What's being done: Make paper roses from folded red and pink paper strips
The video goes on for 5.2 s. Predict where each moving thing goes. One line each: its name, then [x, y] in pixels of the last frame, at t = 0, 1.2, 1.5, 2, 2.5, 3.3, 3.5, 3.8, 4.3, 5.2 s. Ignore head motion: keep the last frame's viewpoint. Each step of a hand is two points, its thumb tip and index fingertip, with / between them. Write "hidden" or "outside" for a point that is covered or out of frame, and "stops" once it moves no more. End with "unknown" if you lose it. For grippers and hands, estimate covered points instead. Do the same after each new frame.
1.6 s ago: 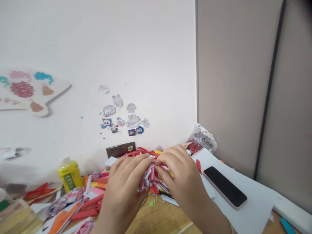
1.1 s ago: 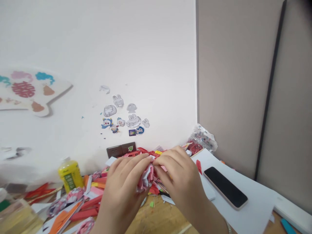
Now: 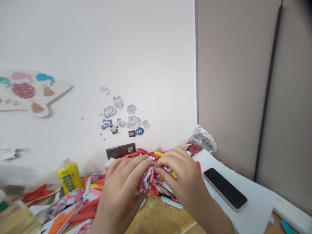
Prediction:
right hand: [157, 165]/[157, 173] [157, 162]/[156, 173] [156, 162]/[154, 173] [158, 164]/[150, 170] [154, 163]/[152, 173] [154, 165]/[153, 172] [156, 164]/[155, 174] [158, 166]/[151, 172] [157, 163]/[153, 168] [159, 161]/[153, 169]

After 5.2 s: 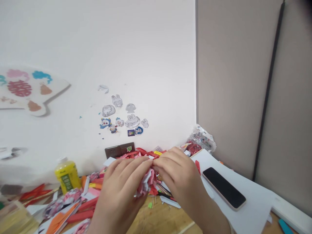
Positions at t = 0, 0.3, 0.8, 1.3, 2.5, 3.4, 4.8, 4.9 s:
pink and white paper rose: [145, 180] [144, 181] [144, 181] [143, 182] [138, 175] stops
left hand: [141, 177]/[152, 163] [141, 179]/[150, 162] [142, 179]/[151, 162] [140, 179]/[150, 162] [142, 180]/[143, 158] [139, 181]/[144, 159] stops
right hand: [158, 161]/[151, 169] [156, 163]/[155, 169] [158, 163]/[151, 170] [157, 163]/[151, 170] [155, 166]/[148, 172] [154, 167]/[151, 177] [155, 165]/[156, 176] [155, 165]/[156, 177]

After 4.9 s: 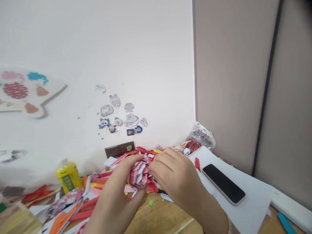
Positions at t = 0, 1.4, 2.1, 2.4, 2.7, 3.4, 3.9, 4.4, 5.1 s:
right hand: [152, 164]/[154, 175] [154, 167]/[148, 173] [151, 168]/[148, 175] [151, 169]/[147, 175] [152, 166]/[149, 173] [149, 168]/[148, 177] [152, 168]/[147, 175] [150, 168]/[146, 172] [149, 163]/[150, 170]

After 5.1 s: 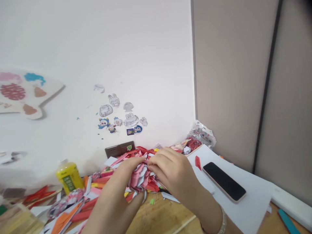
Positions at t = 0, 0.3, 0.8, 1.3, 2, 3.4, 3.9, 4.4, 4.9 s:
pink and white paper rose: [138, 175] [139, 175] [139, 175] [138, 175] [138, 176] [138, 185] [138, 184] [138, 183] [139, 181]
left hand: [136, 183]/[144, 159] [136, 184]/[143, 160] [136, 184]/[144, 160] [135, 184]/[144, 159] [136, 185]/[146, 160] [133, 197]/[145, 164] [135, 196]/[146, 164] [135, 194]/[146, 162] [138, 190]/[144, 158]
right hand: [149, 162]/[150, 169] [149, 162]/[150, 169] [149, 163]/[151, 171] [151, 162]/[148, 169] [151, 165]/[146, 171] [148, 175]/[147, 182] [146, 175]/[148, 181] [148, 174]/[143, 178] [148, 171]/[144, 176]

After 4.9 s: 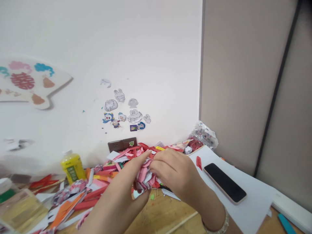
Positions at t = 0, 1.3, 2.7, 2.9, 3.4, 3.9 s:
left hand: [143, 183]/[150, 153] [144, 178]/[149, 152] [147, 180]/[151, 156] [146, 181]/[151, 157] [132, 175]/[141, 153] [134, 175]/[141, 153]
right hand: [155, 166]/[151, 171] [158, 161]/[156, 168] [158, 162]/[158, 169] [160, 161]/[157, 170] [156, 169]/[156, 174] [157, 166]/[154, 172]

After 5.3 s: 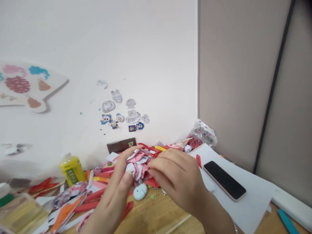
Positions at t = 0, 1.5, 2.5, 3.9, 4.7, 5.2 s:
pink and white paper rose: [138, 164] [145, 156] [143, 154] [150, 156] stops
left hand: [130, 167]/[136, 149] [145, 163]/[139, 145] unknown
right hand: [153, 169]/[149, 172] [152, 158]/[151, 162] [152, 162]/[154, 161] [154, 162]/[158, 156] [156, 161]/[158, 163] [153, 162]/[157, 167]

